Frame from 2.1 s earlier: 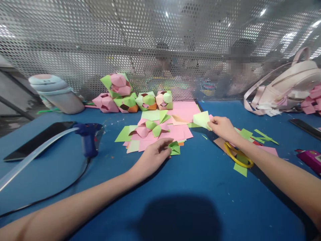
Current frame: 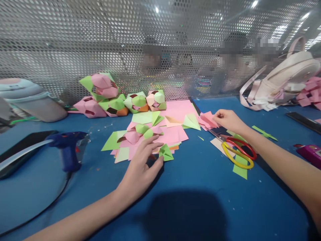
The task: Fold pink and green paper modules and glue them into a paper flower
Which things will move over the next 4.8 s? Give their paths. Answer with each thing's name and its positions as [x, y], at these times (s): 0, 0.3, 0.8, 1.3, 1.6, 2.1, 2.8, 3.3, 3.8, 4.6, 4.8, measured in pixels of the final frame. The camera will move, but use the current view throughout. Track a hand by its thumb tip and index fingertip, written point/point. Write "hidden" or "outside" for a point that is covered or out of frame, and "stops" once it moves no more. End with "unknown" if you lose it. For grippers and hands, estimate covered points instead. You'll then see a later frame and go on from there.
pink paper square: [209, 119] [211, 118] [191, 167] [188, 187] [190, 176] [191, 184] [192, 183] [183, 171] [188, 171] [189, 182] [189, 182]
left hand: [163, 156]/[165, 146] [159, 159]/[163, 148] [170, 166]/[178, 154] [180, 178]/[185, 171] [177, 177]/[185, 161] [179, 180]/[188, 173] [172, 184]/[181, 177] [177, 172]/[178, 170] [177, 169]/[177, 167] [172, 172]/[177, 175] [170, 173]/[176, 175]
right hand: [214, 119]/[216, 121] [214, 116]/[213, 114] [191, 147]/[192, 150] [196, 174]/[189, 156] [201, 171]/[193, 166] [198, 175]/[185, 168] [205, 170]/[198, 169] [196, 168]/[196, 146] [198, 168]/[191, 153] [200, 174]/[188, 172] [197, 177]/[190, 178]

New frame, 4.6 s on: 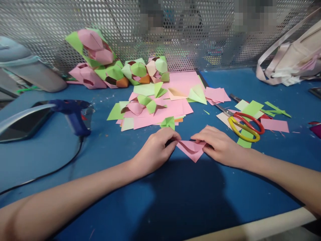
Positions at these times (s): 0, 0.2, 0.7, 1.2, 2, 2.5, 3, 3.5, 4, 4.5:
left hand: [175, 140]/[181, 143] [174, 141]/[179, 143] [173, 141]/[179, 145] [172, 141]/[179, 145] [174, 142]/[180, 144] [173, 142]/[180, 145] [173, 142]/[180, 145] [172, 141]/[179, 143] [194, 176]/[194, 161] [192, 171]/[193, 159]
right hand: [203, 143]/[191, 141] [201, 145]/[193, 147] [201, 152]/[193, 152] [200, 154]/[196, 154] [203, 154]/[195, 152] [200, 160]/[194, 159] [199, 162]/[196, 160] [202, 163]/[197, 162] [205, 164]/[201, 163] [205, 163]/[198, 161]

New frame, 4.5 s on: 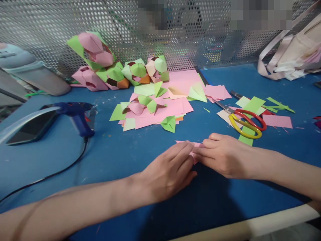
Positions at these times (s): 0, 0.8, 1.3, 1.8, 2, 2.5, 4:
left hand: [193, 169]/[194, 157] [195, 169]/[193, 156] [195, 169]/[194, 156] [193, 167]/[183, 154] [192, 166]/[182, 156] [191, 154]/[189, 145] [184, 157]/[185, 161]
right hand: [206, 161]/[199, 159] [205, 160]/[198, 160] [206, 160]/[198, 157] [219, 162]/[216, 159] [223, 160]/[225, 163] [222, 146]/[223, 151] [205, 147]/[199, 149]

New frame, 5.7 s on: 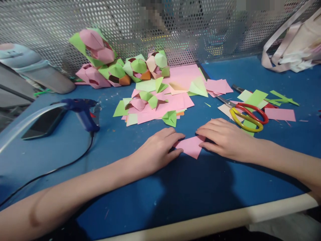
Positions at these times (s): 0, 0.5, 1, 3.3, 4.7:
pink paper square: [191, 146] [192, 146] [195, 127] [199, 128] [207, 121]
red and yellow scissors: [244, 114] [244, 114] [244, 114] hidden [246, 125]
left hand: [180, 149]/[185, 139] [184, 146]/[184, 146] [187, 134]/[182, 138] [198, 114]/[195, 111] [205, 105]/[200, 103]
right hand: [202, 144]/[199, 137] [205, 140]/[195, 134] [197, 137]/[203, 142] unknown

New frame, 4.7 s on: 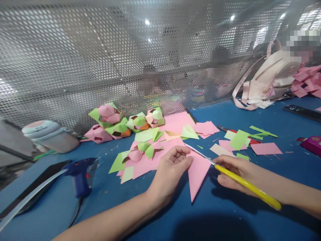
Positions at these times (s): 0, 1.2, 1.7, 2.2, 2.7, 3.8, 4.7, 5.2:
pink paper square: [198, 171] [198, 174] [197, 179] [183, 184] [184, 190] [188, 174] [192, 182] [194, 189]
red and yellow scissors: [231, 174] [239, 168] [238, 153] [246, 152] stops
left hand: [194, 156]/[190, 153] [194, 160]/[192, 160] [193, 167]/[195, 165] [181, 176]/[183, 167] [178, 170]/[182, 166] [184, 178]/[178, 159] [184, 185]/[185, 159] [184, 190]/[190, 165]
right hand: [217, 180]/[212, 172] [220, 170]/[221, 164] [232, 153]/[231, 143] [221, 160]/[215, 153] [194, 175]/[190, 179] [194, 166]/[200, 173] [200, 174]/[187, 166] [196, 178]/[190, 179]

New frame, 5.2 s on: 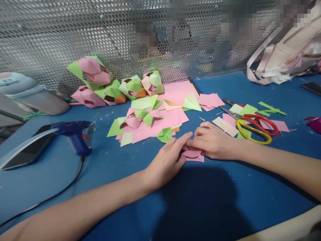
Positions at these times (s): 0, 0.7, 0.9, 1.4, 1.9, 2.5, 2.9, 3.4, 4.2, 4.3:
pink paper square: [193, 155] [195, 152] [190, 150] [186, 146] [185, 145] [190, 153] [194, 160] [190, 156] [189, 160] [189, 161]
left hand: [183, 155]/[191, 134] [185, 155]/[193, 136] [184, 150]/[187, 131] [185, 143]/[179, 127] [182, 141]/[177, 125] [188, 145]/[188, 132] [194, 149]/[194, 150] [190, 145]/[190, 146] [188, 144]/[190, 146] [187, 144]/[190, 146]
right hand: [197, 146]/[190, 146] [201, 141]/[191, 137] [198, 139]/[189, 132] [197, 139]/[193, 128] [195, 139]/[193, 130] [195, 141]/[194, 129] [195, 144]/[193, 134] [192, 145]/[191, 140] [194, 146]/[194, 152] [194, 145]/[194, 150]

